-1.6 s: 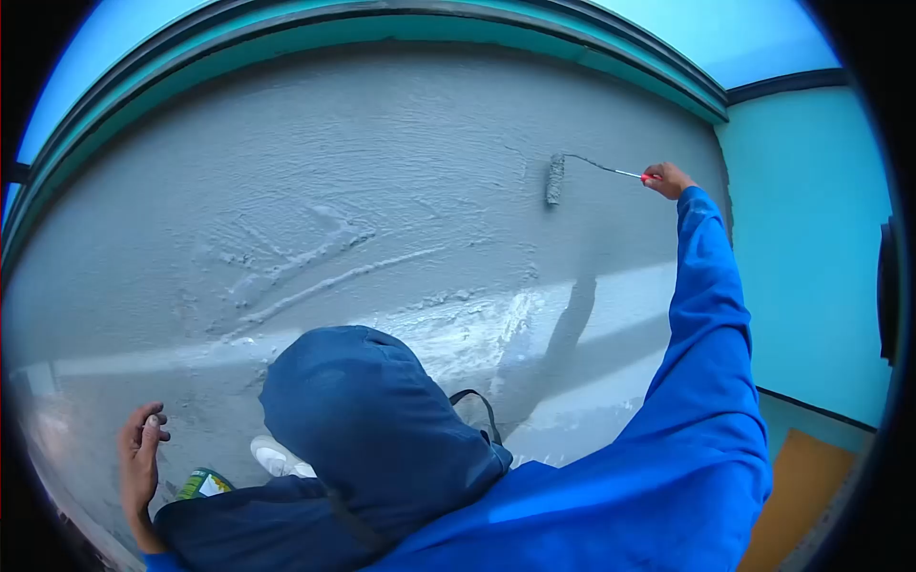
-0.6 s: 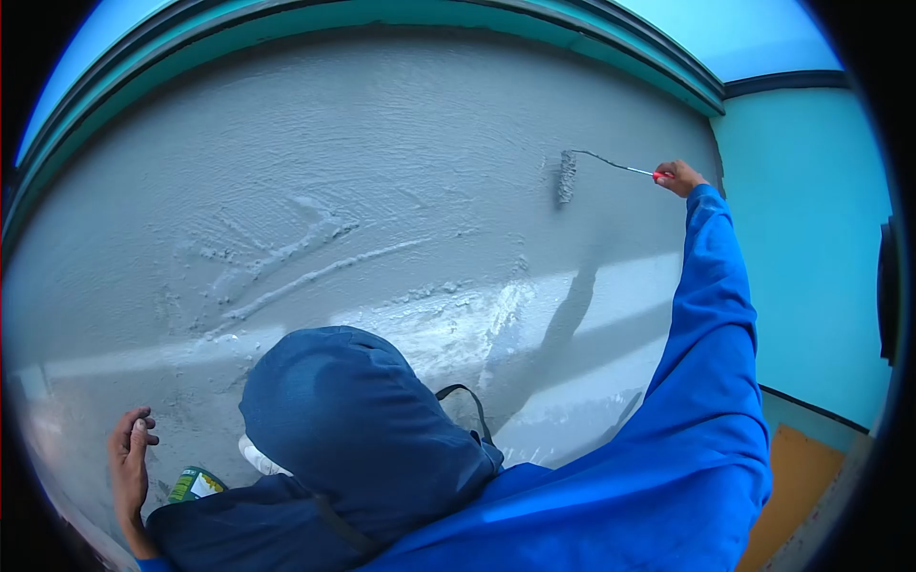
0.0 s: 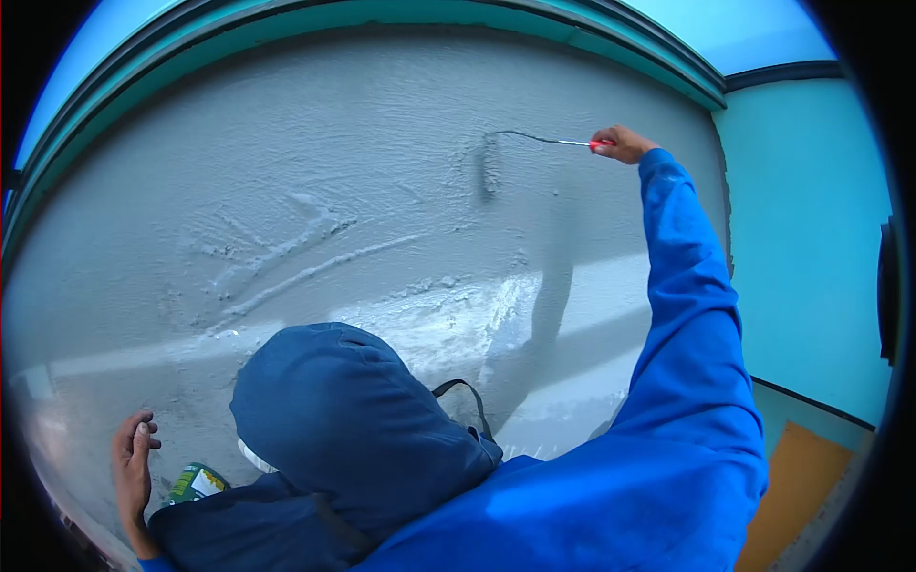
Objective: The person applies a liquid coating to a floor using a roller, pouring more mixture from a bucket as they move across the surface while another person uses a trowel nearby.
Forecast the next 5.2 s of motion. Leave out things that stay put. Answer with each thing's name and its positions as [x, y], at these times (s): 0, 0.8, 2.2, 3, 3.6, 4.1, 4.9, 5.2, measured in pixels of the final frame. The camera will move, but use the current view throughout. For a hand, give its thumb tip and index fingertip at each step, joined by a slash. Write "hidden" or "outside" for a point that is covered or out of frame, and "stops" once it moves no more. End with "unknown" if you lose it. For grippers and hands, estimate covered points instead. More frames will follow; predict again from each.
paint roller with red handle: [537, 139] [498, 149] [539, 130] [127, 224] [293, 180] [548, 184] [229, 175] [133, 234]
left hand: [142, 426]/[148, 415] [141, 419]/[149, 411] [121, 420]/[129, 410] [120, 455]/[118, 433] [129, 451]/[130, 431] [145, 425]/[151, 414] [133, 444]/[134, 428] [121, 443]/[122, 425]
right hand: [595, 150]/[594, 147] [558, 155]/[557, 150] [598, 150]/[600, 154] [154, 208]/[166, 200] [355, 175]/[361, 165] [608, 204]/[608, 200] [278, 157]/[286, 148] [160, 214]/[169, 202]

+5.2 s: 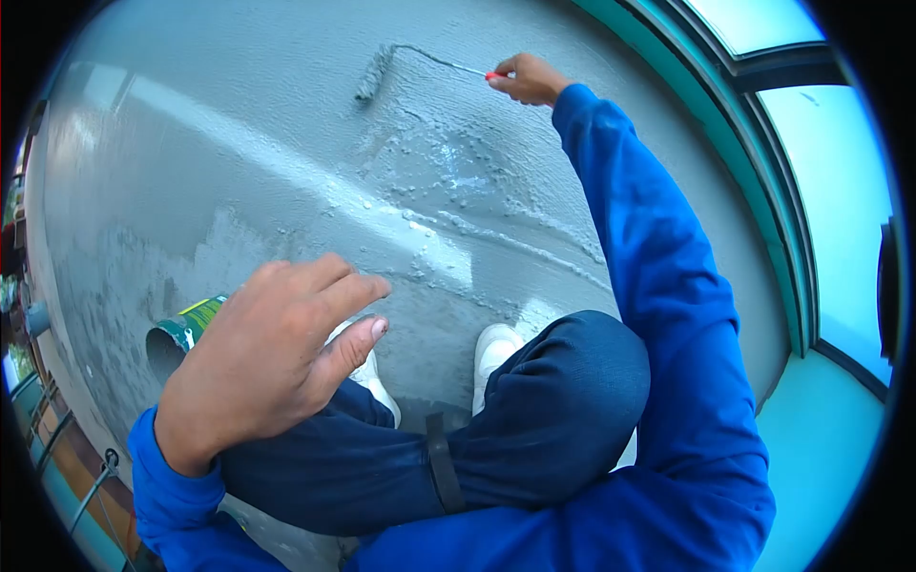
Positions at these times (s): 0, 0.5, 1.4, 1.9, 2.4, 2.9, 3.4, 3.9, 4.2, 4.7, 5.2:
paint roller with red handle: [429, 57] [581, 175] [701, 356] [568, 226] [382, 131] [501, 194] [478, 162] [352, 104] [488, 218] [629, 369] [607, 230]
left hand: [372, 333]/[374, 296] [412, 364]/[413, 332] [430, 321]/[421, 287] [370, 338]/[366, 300] [245, 361]/[256, 309] [189, 227]/[225, 172] [193, 221]/[227, 174] [109, 172]/[126, 207] unknown
right hand: [490, 81]/[496, 79] [633, 220]/[633, 211] [716, 392]/[716, 388] [626, 267]/[625, 255] [447, 163]/[452, 156] [562, 251]/[567, 244] [540, 213]/[545, 204] [419, 135]/[432, 131] unknown

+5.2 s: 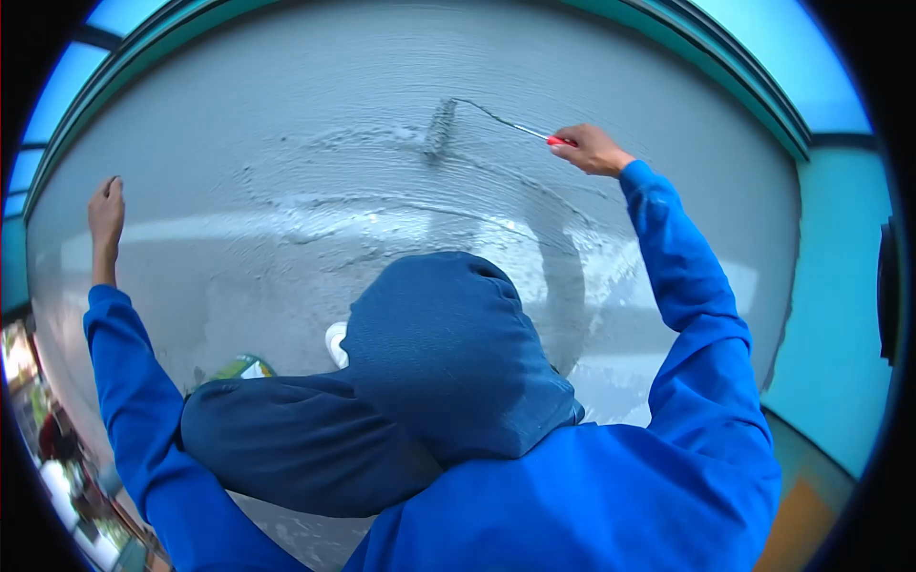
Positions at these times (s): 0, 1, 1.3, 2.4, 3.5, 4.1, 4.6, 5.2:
paint roller with red handle: [495, 117] [666, 250] [704, 261] [707, 255] [707, 262] [654, 240] [711, 261] [665, 253]
left hand: [115, 180]/[115, 177] [206, 146]/[207, 138] [194, 173]/[196, 167] [189, 187]/[190, 181] [182, 194]/[183, 186] stops
right hand: [552, 150]/[555, 144] [704, 281]/[704, 275] [738, 289]/[738, 283] [743, 279]/[742, 271] [743, 283]/[742, 276] [700, 263]/[698, 253] [745, 281]/[746, 273] [707, 276]/[706, 267]

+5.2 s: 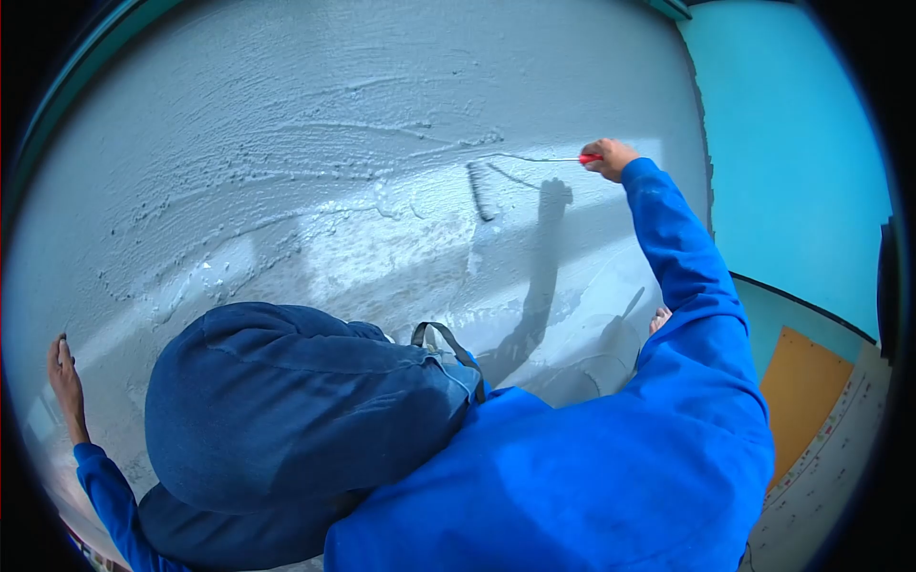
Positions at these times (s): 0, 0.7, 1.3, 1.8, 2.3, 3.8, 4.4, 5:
paint roller with red handle: [527, 159] [502, 104] [410, 129] [592, 123] [463, 114] [396, 97] [334, 94] [505, 50]
left hand: [61, 344]/[61, 334] [61, 367]/[59, 357] [61, 361]/[61, 353] [62, 352]/[61, 344] [62, 360]/[61, 351] [67, 364]/[66, 357] [63, 379]/[65, 374] [71, 398]/[71, 393]
right hand: [587, 166]/[584, 157] [566, 106]/[562, 100] [485, 124]/[480, 115] [645, 138]/[642, 129] [538, 120]/[534, 112] [479, 100]/[479, 96] [402, 89]/[403, 84] [565, 61]/[568, 65]

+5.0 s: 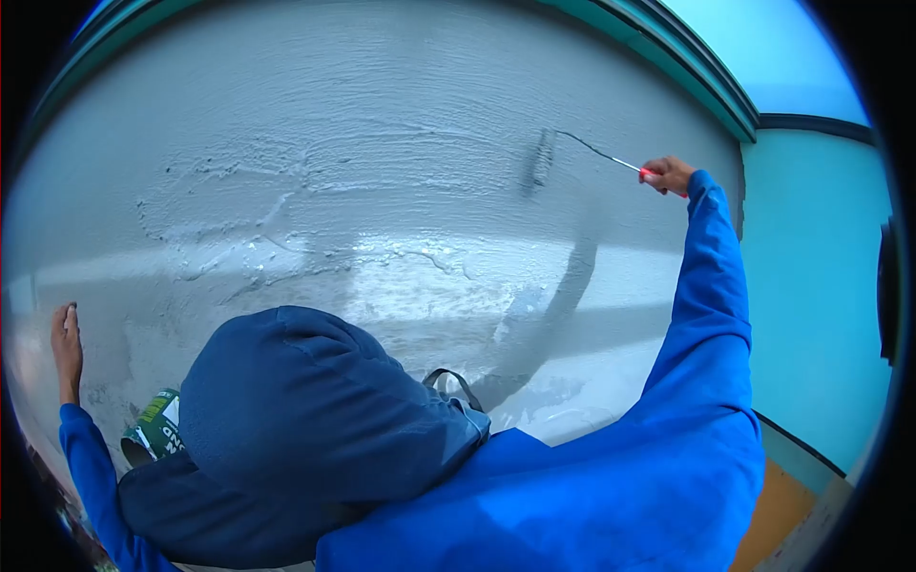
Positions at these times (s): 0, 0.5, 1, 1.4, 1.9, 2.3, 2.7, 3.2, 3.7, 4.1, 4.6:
paint roller with red handle: [593, 149] [420, 95] [131, 184] [169, 196] [241, 219] [103, 288] [169, 282] [111, 298] [118, 293] [206, 280] [190, 196]
large green bucket with white handle: [153, 430] [153, 430] [153, 430] [153, 430] [153, 430] [153, 430] [153, 430] [153, 430] [145, 464] [147, 462] [167, 507]
left hand: [69, 310]/[69, 303] [53, 320]/[53, 314] [28, 355]/[27, 349] [38, 368]/[36, 365] [105, 480]/[101, 473] [171, 506]/[155, 502] [173, 500]/[162, 503] [182, 515]/[172, 523] [145, 499]/[126, 493] [126, 495]/[109, 489] [149, 536]/[139, 536]
right hand: [641, 177]/[641, 180] [489, 113]/[492, 116] [176, 170]/[188, 166] [219, 192]/[235, 183] [297, 235]/[307, 222] [135, 279]/[144, 265] [203, 287]/[213, 273] [141, 300]/[153, 292] [150, 285]/[161, 282] [254, 277]/[262, 266] [220, 183]/[237, 170]

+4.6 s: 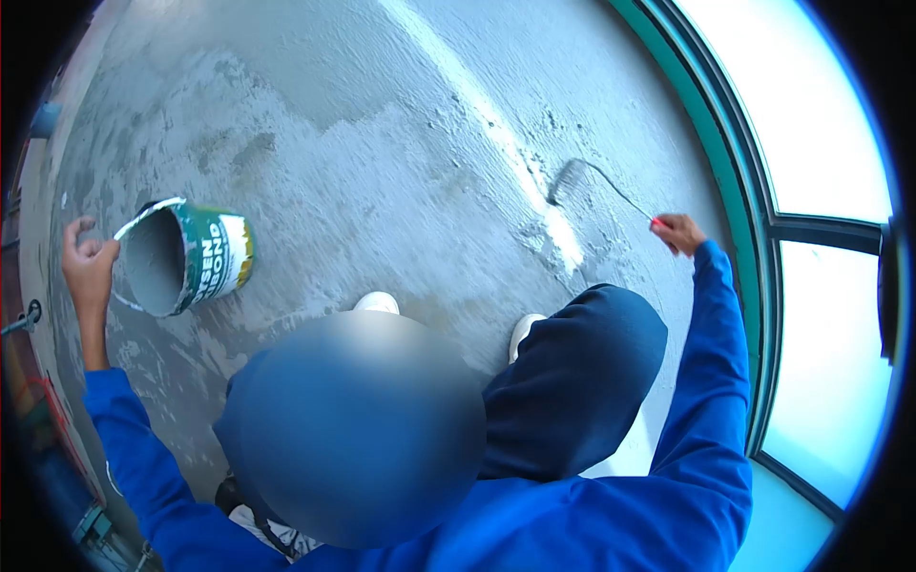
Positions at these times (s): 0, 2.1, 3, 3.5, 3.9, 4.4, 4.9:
paint roller with red handle: [610, 183] [586, 292] [621, 400] [635, 447] [625, 394] [640, 462] [626, 415]
large green bucket with white handle: [183, 257] [143, 279] hidden hidden hidden hidden hidden
left hand: [110, 243]/[95, 221] [477, 24]/[478, 21] outside [453, 46]/[459, 29] [463, 51]/[468, 34] stops
right hand: [652, 226]/[653, 230] [606, 345]/[612, 339] [624, 445]/[628, 438] [638, 480]/[641, 476] [634, 435]/[637, 427] [645, 494]/[649, 489] [634, 453]/[638, 447]

